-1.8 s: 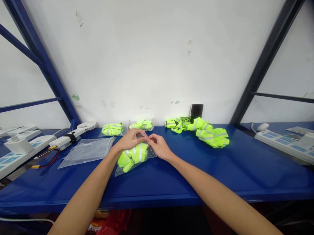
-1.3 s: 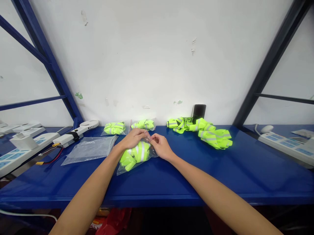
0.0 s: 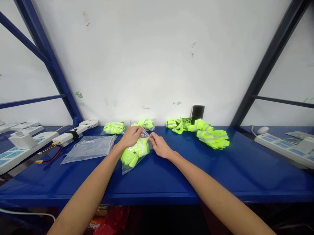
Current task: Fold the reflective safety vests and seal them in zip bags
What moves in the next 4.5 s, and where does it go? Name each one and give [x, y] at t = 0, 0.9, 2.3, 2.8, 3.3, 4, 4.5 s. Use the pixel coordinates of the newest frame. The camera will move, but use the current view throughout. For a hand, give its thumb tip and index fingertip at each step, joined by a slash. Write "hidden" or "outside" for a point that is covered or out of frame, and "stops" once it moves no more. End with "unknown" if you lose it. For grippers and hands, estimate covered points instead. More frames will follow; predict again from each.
zip bag with folded yellow vest: [135, 153] [137, 153] [142, 118] stops
yellow reflective vest with black buckle: [184, 125] [184, 125] [184, 125] [176, 129] [163, 133] [146, 134] [159, 142]
left hand: [143, 128]/[145, 134] [144, 129]/[147, 135] [137, 130]/[139, 125] [145, 135]/[149, 130] [149, 132]/[153, 131] [139, 127]/[142, 123] [155, 140]/[160, 136]
right hand: [150, 138]/[150, 141] [150, 133]/[155, 145] [160, 116]/[160, 114] [164, 136]/[163, 130] [171, 123]/[168, 125] [162, 129]/[159, 124] [161, 131]/[159, 128]

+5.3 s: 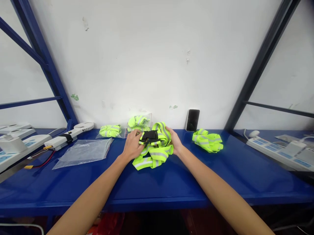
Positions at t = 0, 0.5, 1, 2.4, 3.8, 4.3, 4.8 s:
yellow reflective vest with black buckle: [154, 146] [149, 145] [147, 135] [151, 168] [139, 155] [142, 150] [145, 144]
left hand: [143, 141]/[145, 137] [137, 138]/[141, 126] [135, 129]/[144, 108] [147, 143]/[146, 130] [144, 134]/[149, 137] [147, 142]/[141, 126] unknown
right hand: [165, 128]/[160, 132] [163, 132]/[161, 121] [151, 134]/[150, 119] [151, 136]/[148, 135] [162, 131]/[155, 130] [150, 138]/[150, 133] [157, 134]/[155, 125]

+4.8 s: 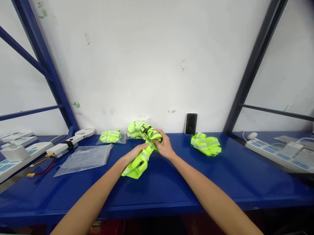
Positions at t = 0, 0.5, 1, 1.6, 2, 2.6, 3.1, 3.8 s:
yellow reflective vest with black buckle: [145, 149] [143, 149] [145, 145] [143, 150] [152, 137] [145, 141] [143, 149] [144, 138]
right hand: [156, 139]/[154, 130] [162, 142]/[152, 135] [153, 150]/[149, 147] [151, 145]/[151, 145] [161, 131]/[162, 132] [151, 141]/[148, 135] [149, 152]/[145, 152] [146, 142]/[146, 135]

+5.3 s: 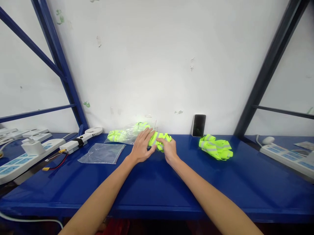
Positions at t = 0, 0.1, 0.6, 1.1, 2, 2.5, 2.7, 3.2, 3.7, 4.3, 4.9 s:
yellow reflective vest with black buckle: [160, 140] [161, 139] [154, 141] [147, 144] [133, 149] [134, 153] [136, 156] [134, 160] [138, 147] stops
clear zip bag: [130, 134] [131, 137] [134, 143] [136, 146] [135, 149] [135, 153] [136, 156] [134, 159] [138, 146] [140, 148] [140, 148]
left hand: [154, 145]/[156, 131] [155, 149]/[157, 132] [153, 152]/[151, 133] [154, 158]/[154, 137] [159, 149]/[157, 135] [150, 137]/[154, 131] [152, 137]/[151, 140] [145, 142]/[141, 149] [145, 135]/[143, 134] [152, 143]/[151, 138] [149, 136]/[149, 136]

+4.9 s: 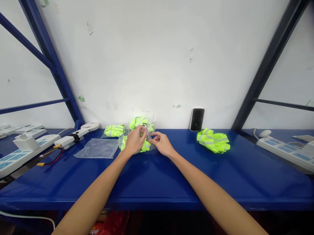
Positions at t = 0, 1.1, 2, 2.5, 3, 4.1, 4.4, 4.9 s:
right hand: [149, 140]/[150, 138] [149, 140]/[148, 142] [148, 137]/[148, 139] [147, 142]/[147, 140] [147, 143]/[146, 144] [147, 143]/[148, 143] [149, 144]/[149, 145] [149, 144]/[148, 147]

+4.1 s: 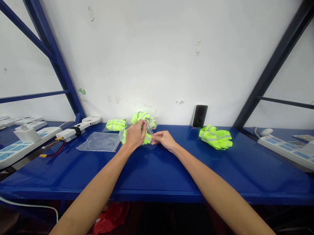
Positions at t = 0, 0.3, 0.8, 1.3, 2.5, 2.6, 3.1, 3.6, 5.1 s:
yellow reflective vest with black buckle: [136, 137] [136, 137] [136, 138] [136, 137] [137, 139] [137, 138] [136, 137] [137, 137] [168, 126]
clear zip bag: [137, 136] [137, 136] [137, 137] [137, 137] [138, 138] [138, 138] [137, 137] [137, 136] [169, 127]
yellow reflective vest: [216, 137] [216, 137] [216, 137] [216, 137] [216, 137] [216, 137] [216, 137] [216, 137] [211, 142]
left hand: [146, 124]/[146, 125] [147, 125]/[147, 126] [147, 125]/[147, 125] [147, 125]/[147, 125] [149, 127]/[149, 127] [149, 127]/[149, 127] [144, 124]/[145, 124] [147, 127]/[149, 128] [158, 141]/[160, 144]
right hand: [150, 138]/[151, 137] [152, 138]/[152, 140] [152, 138]/[151, 141] [152, 139]/[151, 141] [151, 138]/[153, 142] [151, 138]/[153, 143] [152, 139]/[154, 145] [151, 139]/[153, 141] [200, 131]/[207, 131]

